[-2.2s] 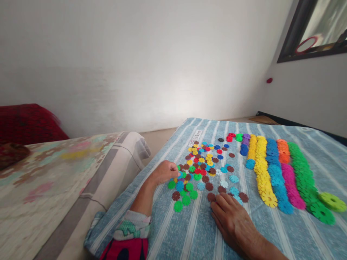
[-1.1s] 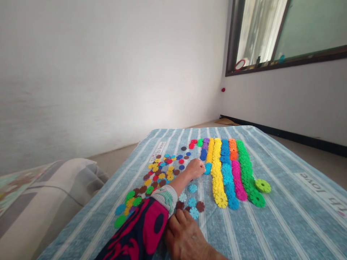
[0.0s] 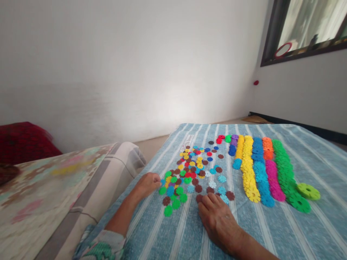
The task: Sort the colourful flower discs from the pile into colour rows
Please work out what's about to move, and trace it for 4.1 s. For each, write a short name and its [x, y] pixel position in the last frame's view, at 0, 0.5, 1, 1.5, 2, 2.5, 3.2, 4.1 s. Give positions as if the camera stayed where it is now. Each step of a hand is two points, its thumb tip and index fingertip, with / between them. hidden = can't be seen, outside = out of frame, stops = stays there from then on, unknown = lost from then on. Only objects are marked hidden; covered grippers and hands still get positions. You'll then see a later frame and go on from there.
light blue flower disc: [162, 182] [162, 183] [164, 190] [212, 170] [236, 162] [234, 163] stops
left hand: [160, 184]/[160, 186] [161, 185]/[161, 183] [166, 191]/[164, 188] [208, 173]/[209, 174] [230, 162]/[233, 164] [226, 162]/[229, 162] [214, 163]/[217, 164] [182, 161]/[184, 163]
right hand: [203, 211]/[200, 214] [203, 211]/[199, 213] [203, 211]/[198, 212] [201, 210]/[199, 211] [196, 207]/[195, 205] [196, 208]/[196, 207] [198, 210]/[198, 210] [201, 207]/[199, 209]

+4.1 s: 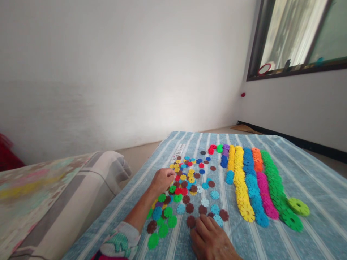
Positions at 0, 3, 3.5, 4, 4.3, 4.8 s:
red flower disc: [177, 178] [210, 149] [211, 151] stops
left hand: [173, 177]/[176, 178] [206, 150]/[209, 150] [207, 149]/[208, 149] [173, 168]/[174, 172] [158, 195]/[159, 198] [163, 220]/[156, 199]

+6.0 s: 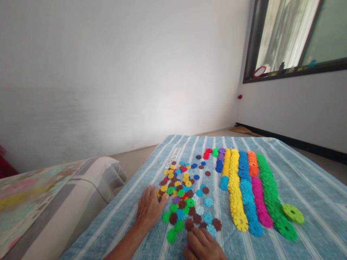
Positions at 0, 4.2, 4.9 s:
left hand: [164, 196]/[157, 188] [177, 186]/[176, 189] [180, 201]/[179, 197]

